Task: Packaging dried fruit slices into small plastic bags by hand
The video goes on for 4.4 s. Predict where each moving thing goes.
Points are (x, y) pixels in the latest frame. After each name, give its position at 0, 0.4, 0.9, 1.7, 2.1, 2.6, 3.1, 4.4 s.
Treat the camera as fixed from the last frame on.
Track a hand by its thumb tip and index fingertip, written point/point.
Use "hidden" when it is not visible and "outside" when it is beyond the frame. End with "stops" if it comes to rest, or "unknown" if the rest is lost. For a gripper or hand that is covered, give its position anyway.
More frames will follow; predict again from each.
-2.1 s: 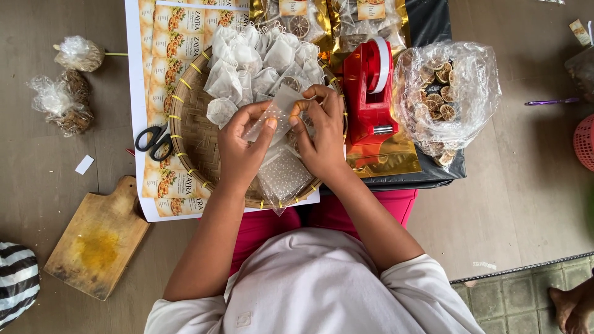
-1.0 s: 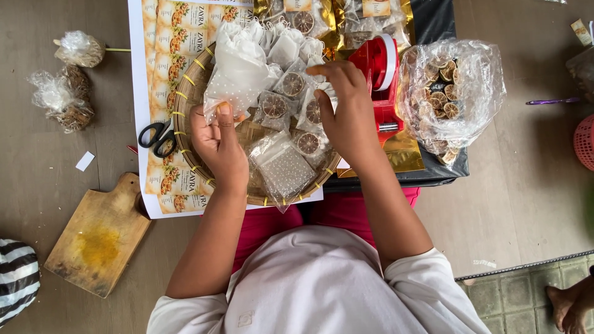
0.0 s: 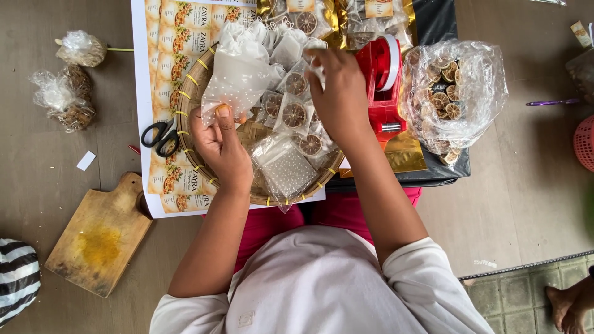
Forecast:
small clear dotted plastic bag: (236, 85) (220, 89) (236, 90) (261, 90) (270, 101) (279, 106) (285, 110) (287, 106)
white tea bag: hidden hidden hidden (336, 75) (308, 85) (293, 96) (295, 111) (289, 121)
packed sachet with citrus slice: (274, 105) (274, 105) (295, 113) stops
left hand: (222, 108)/(224, 110) (208, 120)/(195, 108) (222, 110)/(225, 113) (245, 110)/(242, 103) (258, 108)/(259, 109) (277, 115)/(272, 105) (287, 118)/(280, 102) (280, 117)/(279, 100)
right hand: (312, 76)/(309, 56) (285, 66)/(283, 45) (237, 114)/(242, 110) (319, 81)/(355, 65) (299, 94)/(309, 78) (296, 91)/(305, 80) (300, 97)/(297, 81) (291, 116)/(297, 106)

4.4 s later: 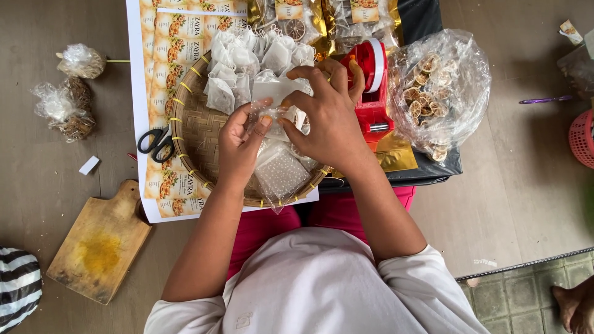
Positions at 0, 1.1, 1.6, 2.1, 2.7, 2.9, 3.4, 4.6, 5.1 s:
small clear dotted plastic bag: (276, 108) (276, 112) (262, 107) (265, 105) (266, 104) (265, 103) (278, 109) stops
white tea bag: (276, 121) (273, 121) (263, 115) (266, 113) (266, 113) (266, 112) (277, 118) (276, 126) hidden
dried citrus slice: hidden hidden hidden hidden (425, 101) (420, 96) (400, 87) (282, 114) (282, 112)
left hand: (269, 119)/(269, 102) (276, 123)/(270, 114) (268, 118)/(254, 104) (268, 118)/(256, 103) (269, 118)/(256, 105) (268, 117)/(255, 104) (278, 123)/(270, 104) (280, 124)/(273, 103) (273, 127)/(260, 87)
right hand: (279, 117)/(285, 107) (280, 113)/(288, 115) (421, 75)/(417, 60) (444, 105)/(433, 85) (416, 108)/(411, 91) (425, 104)/(420, 85) (407, 90)/(409, 73) (287, 106)/(283, 102) (285, 104)/(288, 97)

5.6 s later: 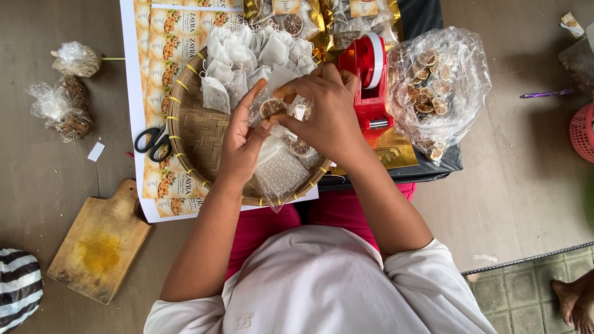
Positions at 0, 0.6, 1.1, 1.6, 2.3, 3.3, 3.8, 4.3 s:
small clear dotted plastic bag: (270, 106) (270, 112) (271, 107) (269, 110) (265, 105) (303, 106) (319, 121) (312, 128)
dried citrus slice: (273, 109) (274, 113) (273, 111) (272, 110) (270, 119) (305, 115) (319, 127) (313, 127)
left hand: (269, 120)/(261, 83) (274, 122)/(266, 85) (273, 125)/(278, 113) (261, 118)/(265, 131) (256, 116)/(269, 97) (293, 105)/(293, 97) (303, 117)/(304, 115) (293, 112)/(282, 101)
right hand: (272, 120)/(276, 94) (278, 104)/(278, 101) (277, 110)/(276, 107) (268, 114)/(275, 100) (270, 113)/(276, 90) (313, 107)/(319, 92) (335, 111)/(334, 112) (335, 117)/(333, 127)

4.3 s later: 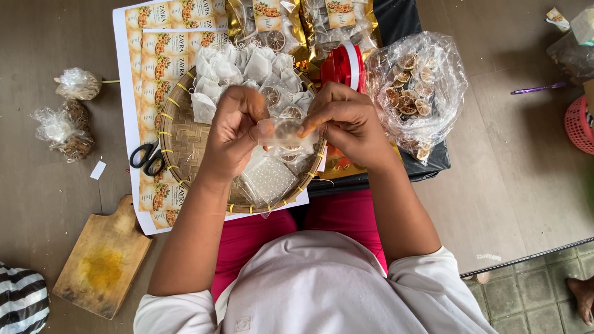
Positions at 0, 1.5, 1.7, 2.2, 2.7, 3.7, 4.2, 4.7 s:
small clear dotted plastic bag: (288, 134) (286, 132) (282, 125) (285, 116) (283, 121) (274, 125) (284, 113) (266, 119)
dried citrus slice: (289, 133) (286, 132) (284, 125) (285, 116) (284, 121) (273, 125) (285, 113) (265, 119)
left hand: (269, 120)/(258, 111) (283, 131)/(267, 138) (282, 130)/(270, 114) (248, 120)/(270, 118) (270, 123)/(271, 127) (253, 119)/(255, 130) (254, 121)/(256, 112) (265, 123)/(258, 120)
right hand: (308, 122)/(305, 132) (307, 121)/(302, 139) (307, 116)/(303, 134) (293, 116)/(299, 109) (298, 107)/(300, 112) (279, 127)/(287, 116) (288, 116)/(299, 111) (296, 115)/(295, 111)

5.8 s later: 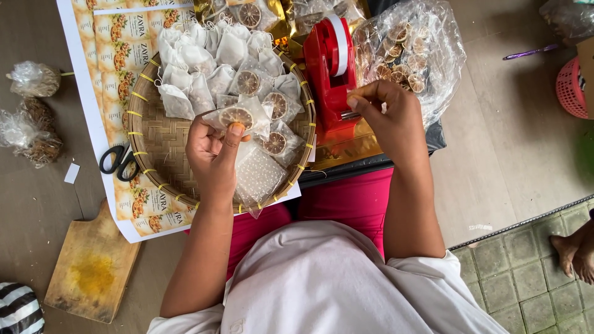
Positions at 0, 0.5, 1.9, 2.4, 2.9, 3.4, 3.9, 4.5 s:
right hand: (346, 99)/(347, 100) (351, 117)/(350, 107) (348, 124)/(349, 127) (351, 125)/(351, 129) (331, 152)/(323, 145) (251, 125)/(261, 108) (241, 123)/(243, 116) (245, 129)/(234, 115)

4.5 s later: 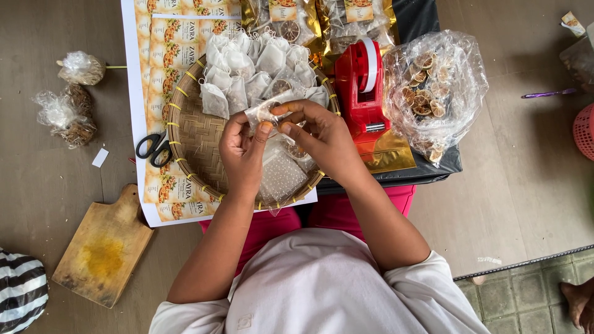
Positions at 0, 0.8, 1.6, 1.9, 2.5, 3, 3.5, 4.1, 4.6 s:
small clear dotted plastic bag: (270, 112) (270, 111) (269, 112) (268, 113) (265, 115) (268, 117) (288, 108) (300, 102) (304, 103)
dried citrus slice: (269, 112) (269, 111) (269, 112) (268, 114) (268, 117) (267, 120) (289, 109) (298, 102) (304, 103)
left hand: (264, 123)/(259, 119) (265, 123)/(260, 117) (266, 124)/(260, 119) (265, 125)/(260, 119) (263, 125)/(257, 122) (264, 124)/(257, 121) (284, 108)/(279, 109) (292, 96)/(288, 104) (304, 100)/(296, 111)
right hand: (282, 127)/(275, 113) (282, 126)/(280, 100) (281, 123)/(281, 114) (284, 120)/(273, 115) (283, 129)/(267, 119) (279, 135)/(289, 111) (296, 132)/(315, 108) (320, 124)/(333, 115) (311, 118)/(315, 111)

